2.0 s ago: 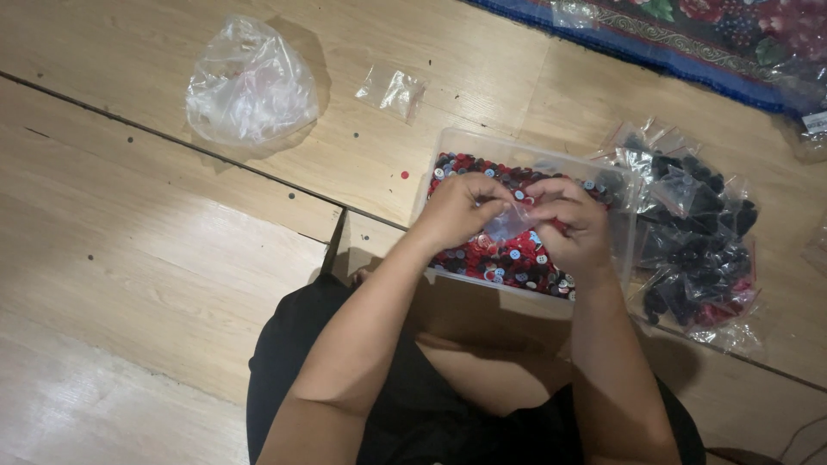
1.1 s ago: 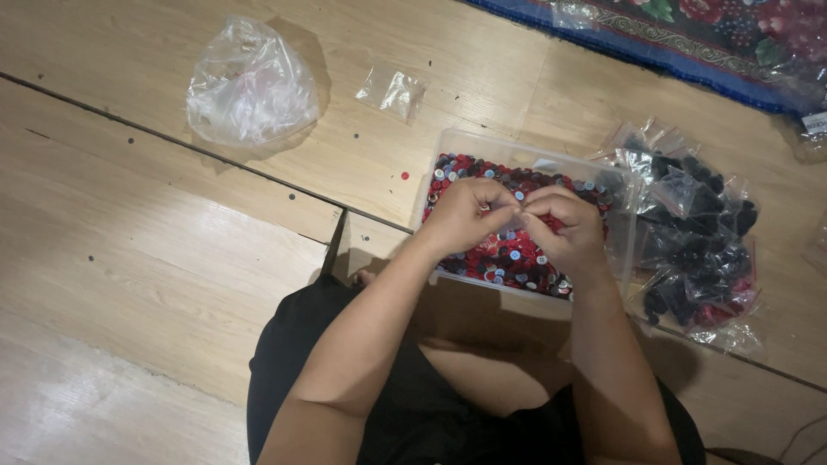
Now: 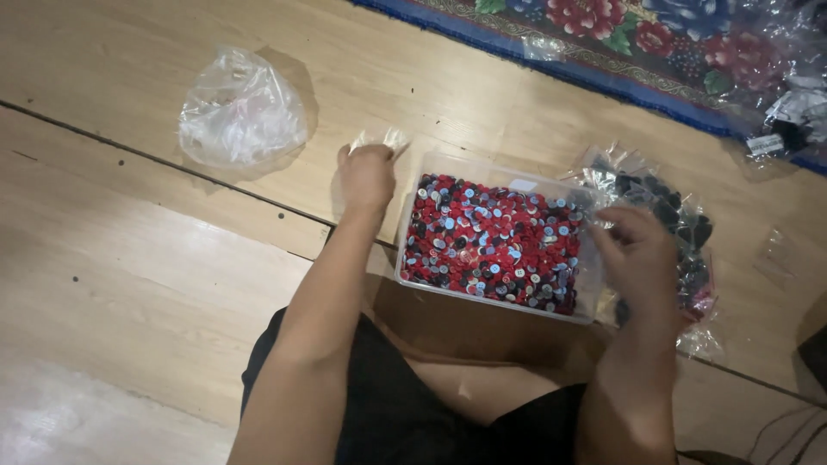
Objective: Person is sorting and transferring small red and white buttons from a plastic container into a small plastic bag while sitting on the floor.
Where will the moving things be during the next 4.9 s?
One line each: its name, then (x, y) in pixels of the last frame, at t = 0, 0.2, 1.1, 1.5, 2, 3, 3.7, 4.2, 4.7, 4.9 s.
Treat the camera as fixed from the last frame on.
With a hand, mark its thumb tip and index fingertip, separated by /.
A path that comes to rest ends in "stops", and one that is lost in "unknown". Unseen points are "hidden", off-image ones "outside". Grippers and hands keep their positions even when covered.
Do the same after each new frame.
small zip bag of gray-blue buttons: (626, 225) (630, 229) (648, 247) stops
small clear zip bag: (380, 141) (412, 143) (499, 260) (511, 247) (500, 261) (463, 210) (471, 211) (483, 238) (471, 223) (472, 224)
left hand: (388, 158)/(390, 163) (395, 163)/(371, 123) (486, 258)/(486, 260) (487, 255)/(489, 254) (496, 277)/(501, 239) (469, 229)/(456, 178) (473, 233)/(471, 188) (485, 254)/(492, 212) (477, 238)/(474, 203) (479, 240)/(477, 203)
right hand: (594, 230)/(596, 216) (561, 263)/(556, 248) (510, 263)/(501, 252) (528, 248)/(522, 244) (511, 258)/(513, 256) (490, 259)/(486, 223) (486, 266)/(482, 261) (521, 244)/(519, 233) (526, 228)/(522, 225) (508, 249)/(503, 242)

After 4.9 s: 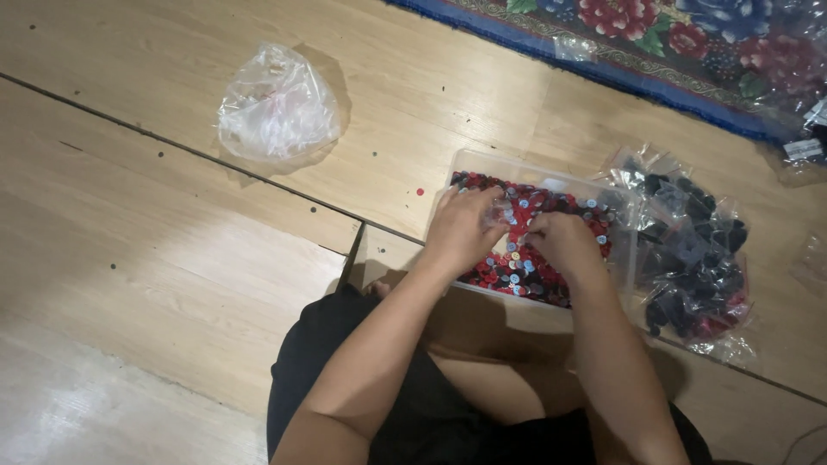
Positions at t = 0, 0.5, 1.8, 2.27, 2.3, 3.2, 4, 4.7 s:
right hand: (532, 240)/(527, 233) (508, 224)/(507, 219) (529, 222)/(521, 213) (522, 234)/(523, 226) (520, 234)/(521, 226) (552, 228)/(550, 222) (528, 218)/(524, 205) (533, 242)/(533, 233)

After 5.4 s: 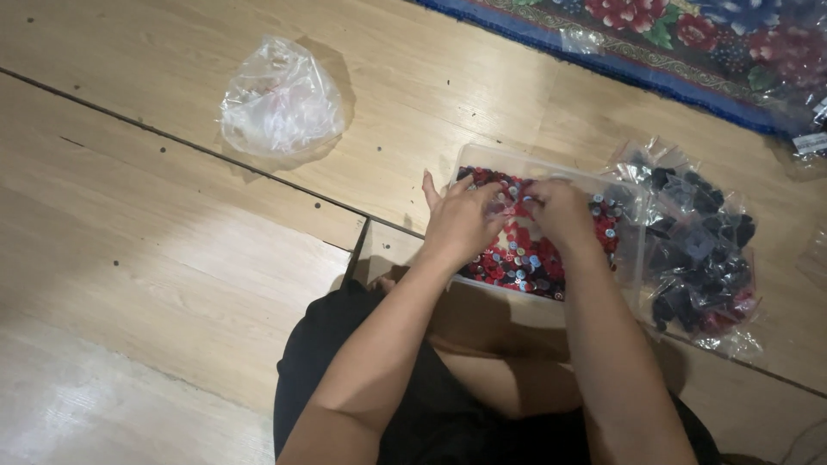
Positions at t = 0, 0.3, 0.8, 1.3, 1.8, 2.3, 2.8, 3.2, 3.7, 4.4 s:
small clear zip bag: (498, 207) (498, 208) (505, 221) (517, 219) (502, 204) (509, 222) (512, 225) (521, 243) (507, 221) (510, 231)
left hand: (499, 223)/(496, 191) (500, 223)/(496, 193) (503, 235)/(506, 203) (519, 233)/(519, 200) (508, 218)/(504, 188) (511, 235)/(511, 203) (513, 244)/(515, 209) (525, 262)/(534, 226) (507, 242)/(512, 204) (509, 253)/(515, 213)
right hand: (531, 208)/(524, 197) (523, 243)/(521, 245) (569, 234)/(563, 220) (615, 222)/(600, 204) (568, 257)/(548, 249) (553, 259)/(547, 245) (559, 245)/(553, 241) (540, 245)/(538, 239) (570, 259)/(563, 262) (567, 236)/(561, 226)

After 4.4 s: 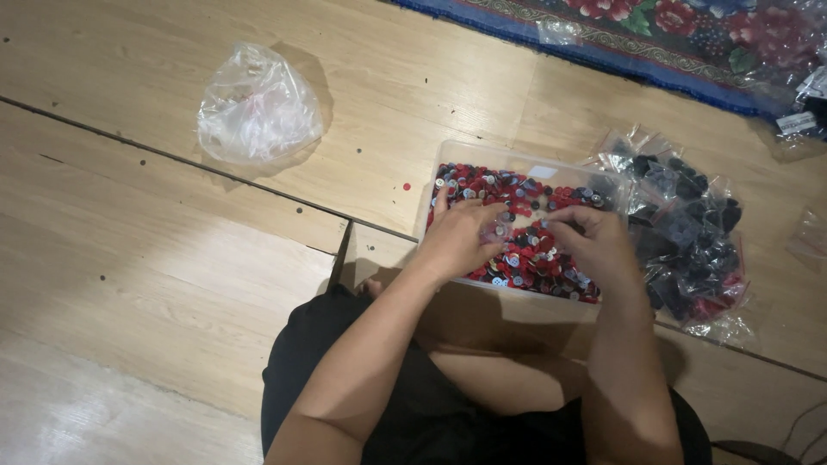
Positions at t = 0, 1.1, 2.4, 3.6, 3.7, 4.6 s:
small clear zip bag: (498, 229) (492, 219) (492, 224) (482, 208) (485, 212) (491, 221)
left hand: (498, 250)/(502, 210) (493, 237)/(494, 200) (496, 246)/(501, 207) (488, 226)/(488, 190) (491, 231)/(490, 193) (493, 241)/(495, 200)
right hand: (555, 230)/(549, 221) (508, 255)/(506, 250) (549, 245)/(539, 234) (543, 254)/(541, 246) (546, 249)/(541, 242) (537, 241)/(530, 237)

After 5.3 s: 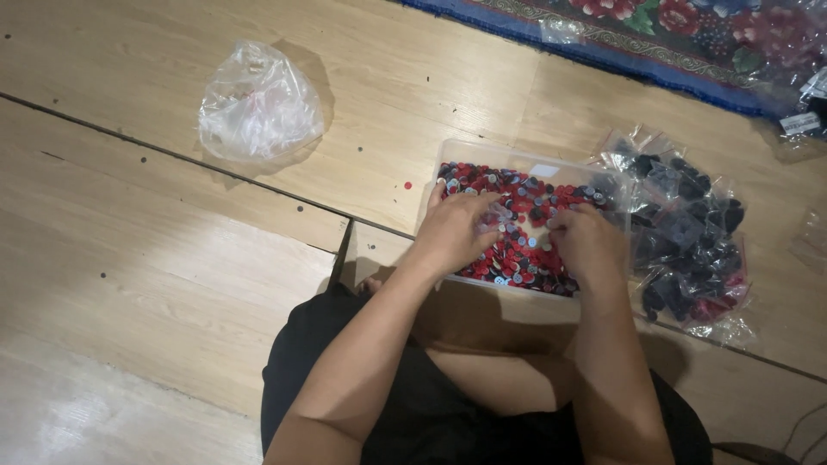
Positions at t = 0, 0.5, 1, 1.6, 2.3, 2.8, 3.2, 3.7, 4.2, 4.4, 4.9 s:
small clear zip bag: (494, 218) (488, 216) (476, 200) (488, 218) (477, 202) (479, 206) (483, 213) (473, 195) (488, 220) (489, 223) (474, 195)
small pale blue button: hidden hidden hidden hidden hidden hidden hidden hidden (543, 220) (519, 225) hidden
left hand: (494, 239)/(496, 199) (487, 235)/(492, 195) (484, 213)/(477, 180) (486, 237)/(491, 199) (482, 219)/(477, 185) (485, 221)/(479, 190) (485, 232)/(486, 196) (481, 209)/(474, 179) (491, 234)/(492, 201) (490, 244)/(495, 205) (481, 208)/(476, 179)
right hand: (556, 236)/(550, 230) (533, 232)/(532, 227) (516, 224)/(509, 221) (519, 224)/(518, 219) (526, 204)/(520, 200) (528, 237)/(529, 233) (505, 224)/(496, 218) (504, 240)/(502, 237) (551, 226)/(548, 216) (527, 234)/(523, 218) (530, 188)/(518, 181)

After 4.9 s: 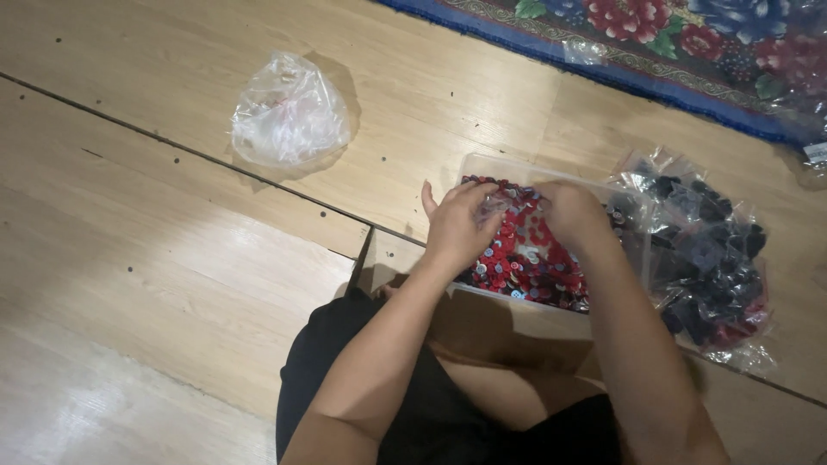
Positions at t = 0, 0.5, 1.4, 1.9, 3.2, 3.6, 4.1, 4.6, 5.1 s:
small clear zip bag: (492, 205) (491, 206) (491, 209) (495, 211) (490, 206) (494, 210) (496, 212) (504, 218) (474, 191)
left hand: (498, 219)/(495, 189) (497, 218)/(493, 191) (496, 221)/(491, 194) (499, 227)/(495, 199) (499, 220)/(495, 189) (503, 223)/(497, 196) (503, 226)/(499, 197) (506, 236)/(504, 203) (490, 196)/(480, 171)
right hand: (547, 201)/(535, 194) (545, 284)/(519, 285) (522, 258)/(522, 254) (522, 259)/(521, 255) (558, 228)/(552, 223) (538, 249)/(535, 249) (541, 255)/(539, 249) (554, 233)/(553, 226) (480, 237)/(477, 214)

